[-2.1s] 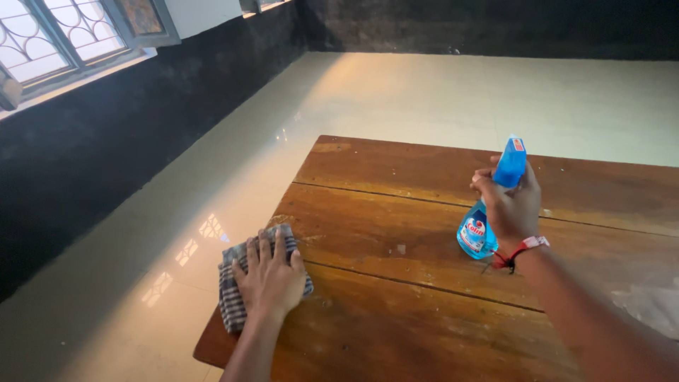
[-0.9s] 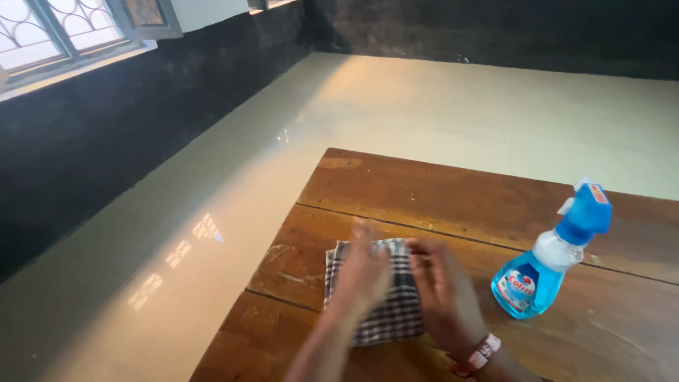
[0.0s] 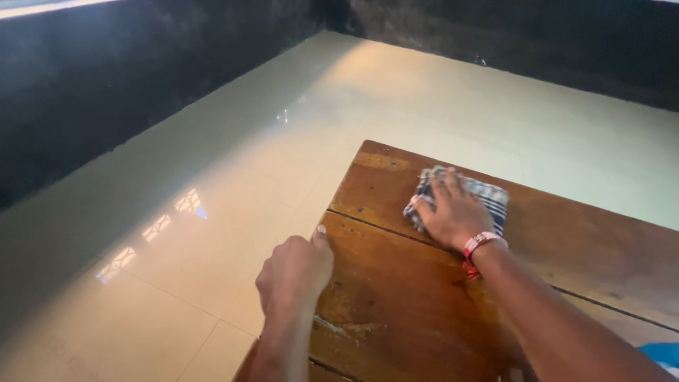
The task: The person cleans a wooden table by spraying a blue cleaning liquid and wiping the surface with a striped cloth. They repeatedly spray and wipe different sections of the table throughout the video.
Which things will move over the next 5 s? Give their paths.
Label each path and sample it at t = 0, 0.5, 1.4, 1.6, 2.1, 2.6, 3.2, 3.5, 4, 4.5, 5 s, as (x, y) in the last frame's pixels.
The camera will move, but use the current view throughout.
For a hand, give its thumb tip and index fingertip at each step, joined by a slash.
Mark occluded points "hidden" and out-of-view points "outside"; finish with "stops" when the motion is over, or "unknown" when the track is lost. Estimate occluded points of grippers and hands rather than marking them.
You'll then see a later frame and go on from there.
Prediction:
striped checkered cloth: (458, 206) (393, 236) (401, 166) (423, 168) (368, 232) (493, 205) (383, 308) outside outside outside outside
left hand: (318, 233)/(307, 260) (313, 231)/(304, 259) (315, 236)/(313, 271) (313, 238)/(313, 272) (312, 235)/(310, 253) (308, 230)/(309, 255) (323, 240)/(317, 242) (322, 276)/(304, 256) (332, 350)/(281, 307) (348, 350)/(288, 306) (345, 350)/(288, 304)
right hand: (414, 199)/(433, 169) (357, 238)/(360, 207) (373, 161)/(387, 134) (390, 164)/(407, 141) (347, 250)/(340, 215) (450, 195)/(468, 179) (339, 323)/(343, 275) outside/(296, 357) outside outside outside

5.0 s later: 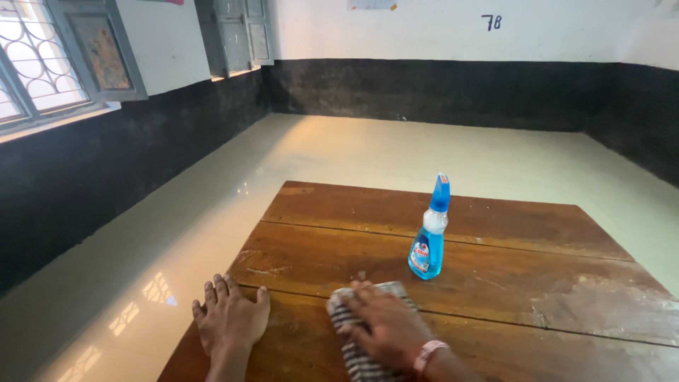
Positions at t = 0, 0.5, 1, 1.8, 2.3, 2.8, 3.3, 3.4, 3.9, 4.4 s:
blue spray bottle: (432, 231) (432, 231) (432, 231) (432, 231) (432, 231) (432, 231) (432, 231) (432, 231) (353, 220) (288, 216)
striped checkered cloth: (373, 331) (375, 331) (402, 321) (415, 328) (435, 329) (508, 325) (511, 325) (518, 323) (506, 301) (384, 317)
left hand: (260, 290)/(222, 273) (260, 289)/(221, 275) (262, 285)/(224, 271) (259, 285)/(221, 270) (258, 286)/(220, 272) (258, 290)/(220, 275) (442, 251)/(392, 222) (464, 247)/(409, 216) (371, 239)/(349, 215) (307, 233)/(276, 218)
right hand: (347, 328)/(344, 290) (341, 345)/(344, 302) (365, 339)/(364, 298) (403, 353)/(386, 318) (421, 354)/(404, 317) (470, 323)/(467, 288) (473, 306)/(488, 276) (479, 302)/(499, 275) (472, 275)/(497, 257) (350, 342)/(343, 298)

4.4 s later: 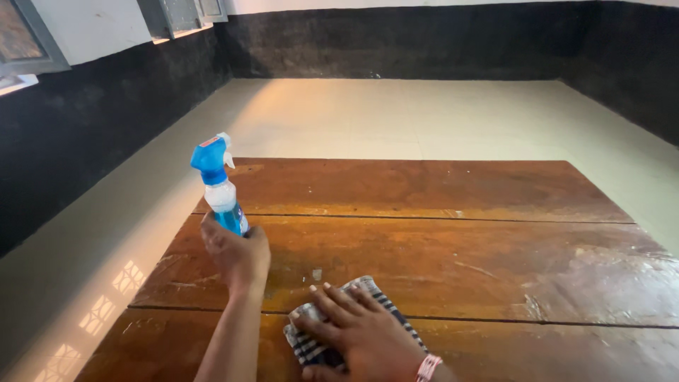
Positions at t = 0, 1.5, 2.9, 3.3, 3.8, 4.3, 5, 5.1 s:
striped checkered cloth: (350, 331) (499, 223) (479, 172) (503, 213) (428, 306) (504, 280) (552, 266) (630, 276)
left hand: (252, 228)/(209, 212) (314, 201)/(316, 206) (322, 201)/(322, 209) (326, 203)/(325, 211) (328, 205)/(325, 212) (329, 206)/(327, 213) stops
right hand: (307, 371)/(298, 311) (465, 216)/(480, 215) (445, 175)/(452, 160) (470, 221)/(477, 195) (439, 306)/(440, 311) (499, 263)/(488, 248) (540, 257)/(527, 235) (600, 260)/(592, 242)

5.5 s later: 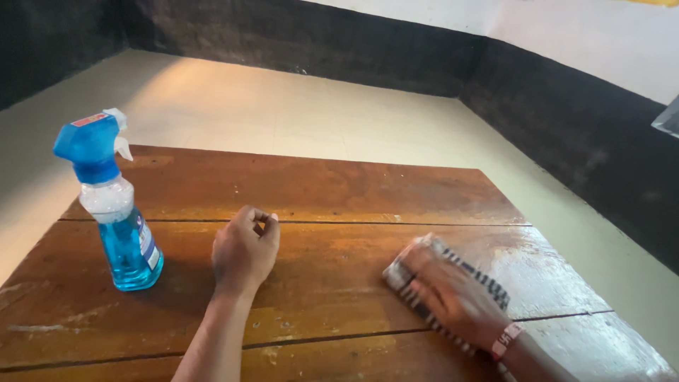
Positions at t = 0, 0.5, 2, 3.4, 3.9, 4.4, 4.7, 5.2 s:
striped checkered cloth: (446, 293) (561, 304) (513, 310) (373, 278) (519, 249) (418, 258) (443, 251) (418, 274)
left hand: (273, 216)/(266, 223) (275, 213)/(268, 219) (242, 215)/(249, 206) (240, 226)/(252, 215) (245, 220)/(250, 219) (247, 220)/(253, 217) stops
right hand: (418, 289)/(412, 263) (506, 282)/(508, 258) (485, 286)/(481, 268) (360, 290)/(346, 271) (494, 227)/(503, 214) (393, 255)/(384, 231) (445, 238)/(441, 226) (414, 243)/(426, 234)

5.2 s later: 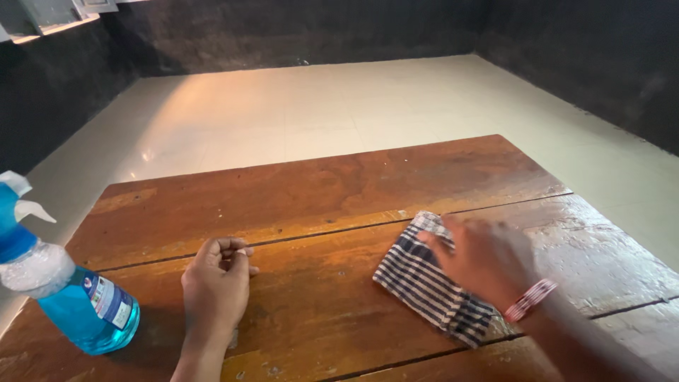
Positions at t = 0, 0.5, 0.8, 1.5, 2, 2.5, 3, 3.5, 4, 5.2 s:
striped checkered cloth: (437, 278) (470, 229) (449, 239) (446, 270) (468, 234) (392, 282) (415, 266) (482, 229) (434, 241) (442, 248)
left hand: (239, 251)/(245, 248) (243, 252)/(246, 250) (246, 253)/(249, 249) (249, 252)/(247, 253) (251, 251)/(247, 252) (258, 256)/(238, 278) (259, 257)/(238, 281) (263, 256)/(244, 279) stops
right hand: (426, 246)/(441, 230) (449, 223)/(456, 202) (424, 242)/(424, 217) (434, 246)/(463, 250) (447, 225)/(457, 202) (386, 291)/(376, 249) (394, 289)/(377, 244) (439, 236)/(444, 207) (419, 258)/(408, 230) (423, 259)/(414, 226)

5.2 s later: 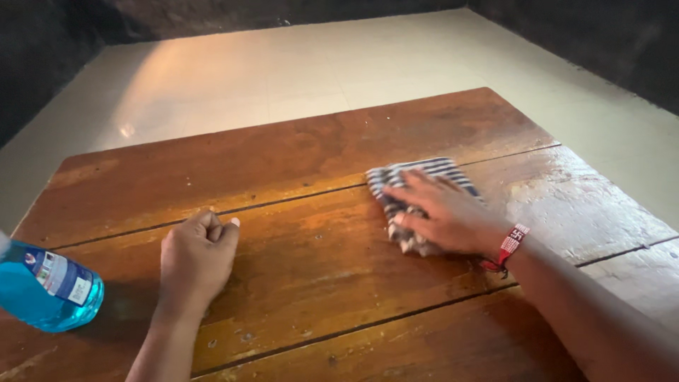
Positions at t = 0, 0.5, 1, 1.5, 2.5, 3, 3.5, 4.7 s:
striped checkered cloth: (422, 204) (523, 180) (475, 175) (374, 239) (345, 196) (438, 122) (297, 149) (582, 216)
left hand: (233, 225)/(212, 250) (236, 223)/(212, 249) (234, 223)/(213, 247) (248, 210)/(239, 227) (269, 171)/(268, 186) (272, 169)/(268, 185) (271, 170)/(269, 186) (354, 193)/(351, 194)
right hand: (403, 216)/(394, 183) (478, 171)/(505, 150) (442, 176)/(460, 149) (361, 266)/(353, 212) (340, 212)/(334, 175) (402, 118)/(424, 100) (282, 162)/(285, 137) (550, 223)/(563, 187)

